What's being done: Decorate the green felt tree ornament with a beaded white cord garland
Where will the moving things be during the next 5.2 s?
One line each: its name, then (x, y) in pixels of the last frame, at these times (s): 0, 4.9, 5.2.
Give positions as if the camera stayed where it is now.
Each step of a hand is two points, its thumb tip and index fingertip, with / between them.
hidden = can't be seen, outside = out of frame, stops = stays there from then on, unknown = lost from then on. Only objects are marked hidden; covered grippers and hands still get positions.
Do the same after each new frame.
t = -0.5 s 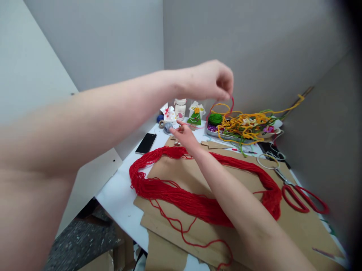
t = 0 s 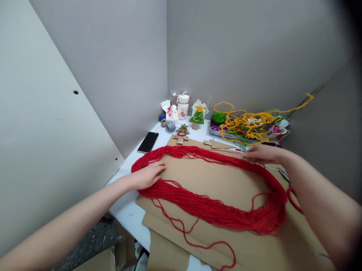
red yarn skein: (204, 209) (210, 185) (205, 186)
left hand: (160, 176)/(168, 169) (151, 164)/(157, 158) (156, 147)/(161, 146)
right hand: (243, 146)/(250, 149) (289, 171)/(287, 169) (256, 153)/(255, 152)

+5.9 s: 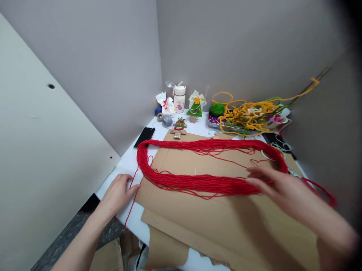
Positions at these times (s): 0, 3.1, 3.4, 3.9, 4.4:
red yarn skein: (204, 184) (203, 182) (202, 182) (209, 180) (193, 183)
left hand: (137, 184)/(133, 180) (181, 152)/(182, 147) (182, 153)/(183, 146) (223, 142)/(221, 143) (150, 120)/(147, 119)
right hand: (249, 181)/(247, 174) (266, 139)/(263, 137) (216, 148)/(217, 152) unknown

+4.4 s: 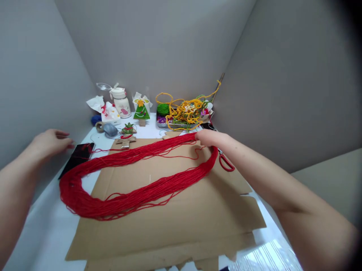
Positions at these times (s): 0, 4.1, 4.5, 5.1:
red yarn skein: (150, 193) (149, 223) (164, 204) (142, 225)
left hand: (77, 136)/(73, 135) (174, 99)/(184, 96) (168, 195)/(175, 182) (131, 209)/(135, 198)

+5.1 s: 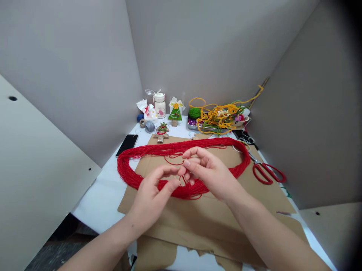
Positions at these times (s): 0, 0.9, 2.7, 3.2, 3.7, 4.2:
red yarn skein: (184, 190) (187, 184) (176, 190) (173, 187) (183, 193) (190, 185)
left hand: (176, 178)/(178, 172) (161, 176)/(163, 173) (125, 178)/(125, 174) (88, 167)/(85, 164) unknown
right hand: (187, 159)/(186, 158) (179, 190)/(179, 194) (125, 169)/(125, 172) (135, 154)/(138, 156) (137, 144)/(141, 144) (129, 180)/(138, 172)

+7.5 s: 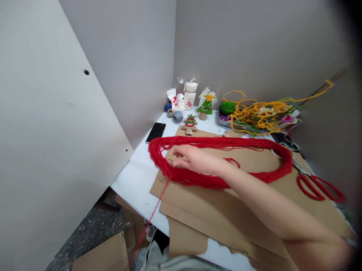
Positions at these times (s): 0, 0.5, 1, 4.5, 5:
red yarn skein: (212, 181) (220, 208) (231, 214) (242, 202) (241, 194)
right hand: (173, 163)/(173, 157) (225, 206)/(220, 202) (181, 226)/(178, 227) (265, 253)/(268, 255) (300, 249)/(290, 257)

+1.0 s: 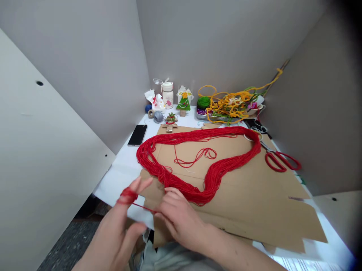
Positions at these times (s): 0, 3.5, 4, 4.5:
red yarn skein: (198, 196) (206, 184) (206, 176) (205, 184)
right hand: (156, 215)/(154, 218) (222, 221)/(226, 223) (249, 211)/(245, 221) (343, 189)/(335, 187)

